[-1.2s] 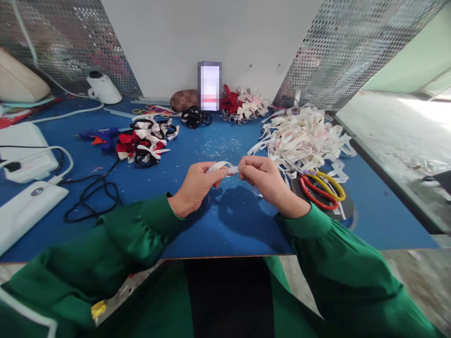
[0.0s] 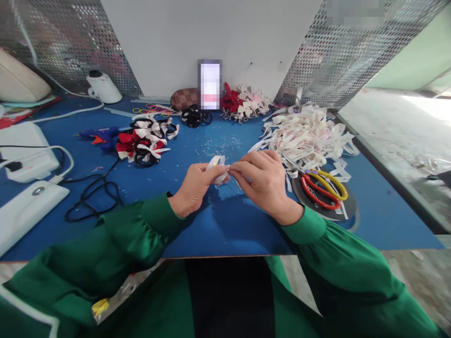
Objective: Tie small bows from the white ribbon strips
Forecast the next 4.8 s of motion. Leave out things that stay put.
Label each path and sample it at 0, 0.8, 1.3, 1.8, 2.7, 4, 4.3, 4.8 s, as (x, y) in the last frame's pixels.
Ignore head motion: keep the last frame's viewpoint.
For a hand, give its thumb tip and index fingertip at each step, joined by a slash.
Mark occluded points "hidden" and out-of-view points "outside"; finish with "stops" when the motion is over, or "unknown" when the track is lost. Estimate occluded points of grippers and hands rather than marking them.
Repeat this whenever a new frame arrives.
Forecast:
left hand: (230, 165)/(228, 175) (229, 170)/(224, 179) (231, 169)/(227, 171) (231, 167)/(225, 174) (226, 162)/(220, 171) (237, 171)/(231, 175) stops
right hand: (232, 168)/(231, 172) (229, 172)/(229, 176) (229, 173)/(232, 177) (230, 169)/(232, 175) (228, 175)/(228, 183) (233, 169)/(228, 168) (236, 168)/(230, 169) (245, 161)/(240, 164)

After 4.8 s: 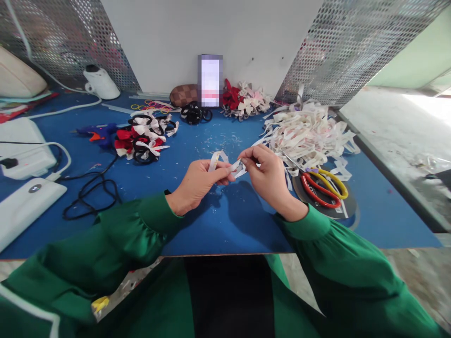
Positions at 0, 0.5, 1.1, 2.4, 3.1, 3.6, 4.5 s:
white ribbon strip: (227, 164) (226, 167) (223, 163) (226, 162) (237, 159) (246, 150) (225, 153)
left hand: (236, 169)/(234, 174) (227, 159)/(226, 163) (233, 165)/(231, 168) (235, 168)/(232, 173) (232, 162)/(230, 168) (234, 164)/(229, 171) (229, 158)/(236, 145)
right hand: (245, 159)/(240, 162) (257, 153)/(250, 146) (229, 163)/(234, 169) (236, 168)/(233, 170) (248, 149)/(248, 158) (285, 126)/(280, 121) (236, 157)/(240, 159)

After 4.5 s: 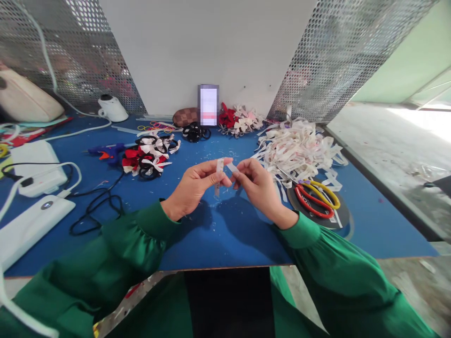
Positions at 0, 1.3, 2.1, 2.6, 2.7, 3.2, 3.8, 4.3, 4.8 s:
white ribbon strip: (223, 169) (226, 181) (235, 187) (220, 166) (217, 160) (221, 171) (226, 181) (229, 176) (229, 177)
left hand: (227, 173)/(232, 161) (229, 191)/(235, 168) (232, 208)/(248, 182) (224, 176)/(226, 146) (222, 170)/(220, 141) (228, 178)/(226, 151) (232, 190)/(236, 170) (233, 186)/(237, 170) (234, 189)/(240, 174)
right hand: (233, 172)/(237, 174) (231, 180)/(228, 174) (241, 167)/(237, 167) (231, 171)/(230, 180) (231, 173)/(231, 178) (227, 181)/(226, 192) (229, 177)/(230, 188) (248, 162)/(244, 164) (240, 171)/(237, 173)

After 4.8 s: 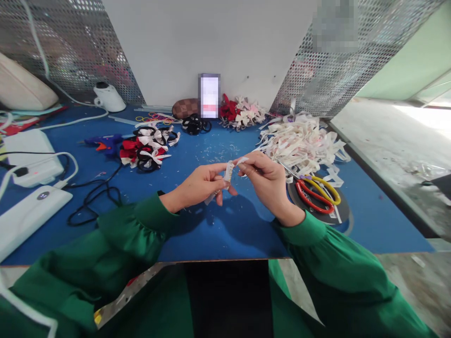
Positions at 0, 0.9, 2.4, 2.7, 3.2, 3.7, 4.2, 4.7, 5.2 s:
left hand: (234, 183)/(241, 168) (226, 191)/(240, 180) (234, 181)/(242, 162) (233, 177)/(237, 158) (230, 178)/(235, 164) (230, 183)/(236, 166) (228, 186)/(241, 172) (235, 177)/(238, 159) (232, 173)/(234, 155)
right hand: (241, 164)/(239, 166) (222, 186)/(227, 184) (224, 182)/(220, 181) (228, 169)/(229, 177) (230, 179)/(230, 186) (227, 178)/(221, 180) (228, 178)/(233, 163) (233, 169)/(229, 166) (230, 172)/(233, 174)

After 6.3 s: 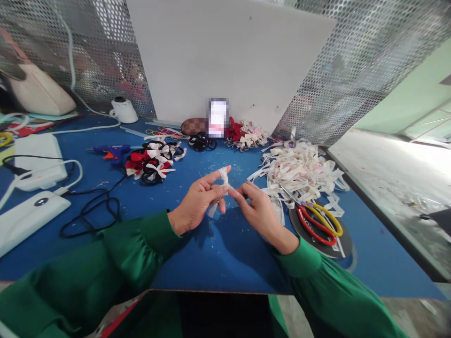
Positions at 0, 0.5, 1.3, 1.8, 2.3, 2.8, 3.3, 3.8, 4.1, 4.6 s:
white ribbon strip: (223, 185) (231, 189) (232, 192) (237, 193) (239, 192) (226, 183) (226, 189) stops
left hand: (232, 186)/(231, 168) (237, 194)/(236, 179) (224, 177)/(241, 193) (234, 191)/(232, 199) (234, 190)/(232, 199) (228, 185)/(224, 190) (231, 191)/(225, 196) (234, 199)/(229, 199) (232, 196)/(227, 197) (230, 197)/(227, 199)
right hand: (232, 191)/(239, 203) (243, 193)/(248, 212) (225, 210)/(224, 217) (241, 188)/(247, 194) (245, 186)/(252, 190) (230, 195)/(229, 191) (233, 197)/(237, 200) (238, 192)/(236, 196) (233, 190)/(239, 191) (233, 194)/(232, 197)

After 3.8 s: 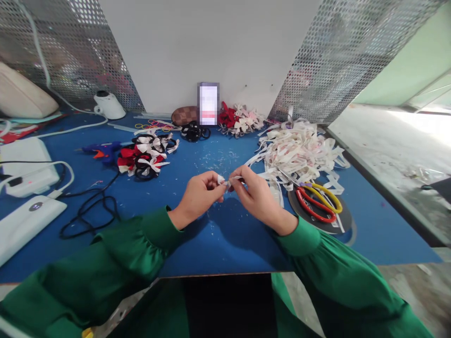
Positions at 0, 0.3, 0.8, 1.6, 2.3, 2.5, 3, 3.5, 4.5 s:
white ribbon strip: (225, 181) (225, 181) (223, 180) (225, 181) (226, 183) (227, 184) (226, 185) (225, 181) (218, 173)
left hand: (230, 186)/(225, 188) (227, 184)/(223, 185) (226, 185)/(223, 187) (230, 186)/(224, 187) (228, 189)/(228, 190) (229, 188)/(227, 190) (230, 186)/(226, 189) (235, 185)/(233, 188) (217, 162)/(223, 176)
right hand: (232, 180)/(231, 183) (228, 178)/(234, 178) (228, 181)/(227, 185) (234, 185)/(228, 186) (232, 186)/(228, 181) (231, 187)/(228, 181) (231, 189)/(230, 185) (228, 181)/(232, 179) (225, 183)/(221, 182)

